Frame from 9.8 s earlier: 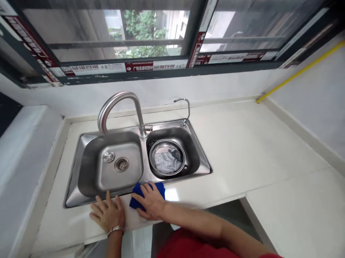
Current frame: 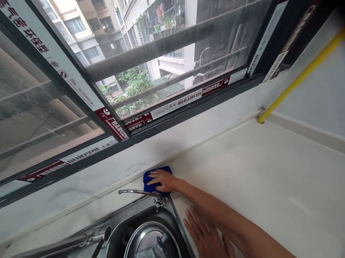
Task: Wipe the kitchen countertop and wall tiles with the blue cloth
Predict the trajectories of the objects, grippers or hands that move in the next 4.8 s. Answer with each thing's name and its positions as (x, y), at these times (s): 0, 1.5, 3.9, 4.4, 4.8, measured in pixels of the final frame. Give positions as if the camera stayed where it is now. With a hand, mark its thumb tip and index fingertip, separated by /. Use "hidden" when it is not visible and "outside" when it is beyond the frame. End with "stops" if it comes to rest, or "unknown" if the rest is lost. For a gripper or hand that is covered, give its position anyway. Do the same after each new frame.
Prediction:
blue cloth: (157, 181) outside (179, 173) (176, 166) (248, 233)
left hand: (226, 239)/(205, 214) outside (189, 181)/(181, 171) (189, 167)/(178, 161) unknown
right hand: (156, 189)/(147, 185) outside unknown

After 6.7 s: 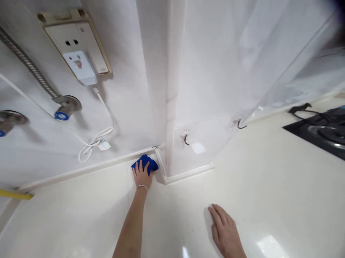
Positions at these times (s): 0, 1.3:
blue cloth: (144, 166) outside
left hand: (152, 171)/(149, 163) outside

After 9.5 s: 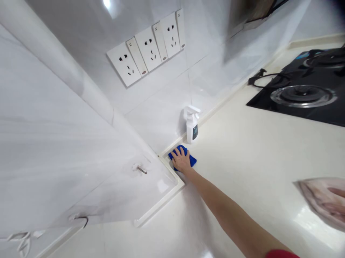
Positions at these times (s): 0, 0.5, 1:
blue cloth: (182, 158) (188, 170) (215, 231)
right hand: (173, 159)/(171, 152) (179, 176)/(174, 168) (202, 234)/(194, 215)

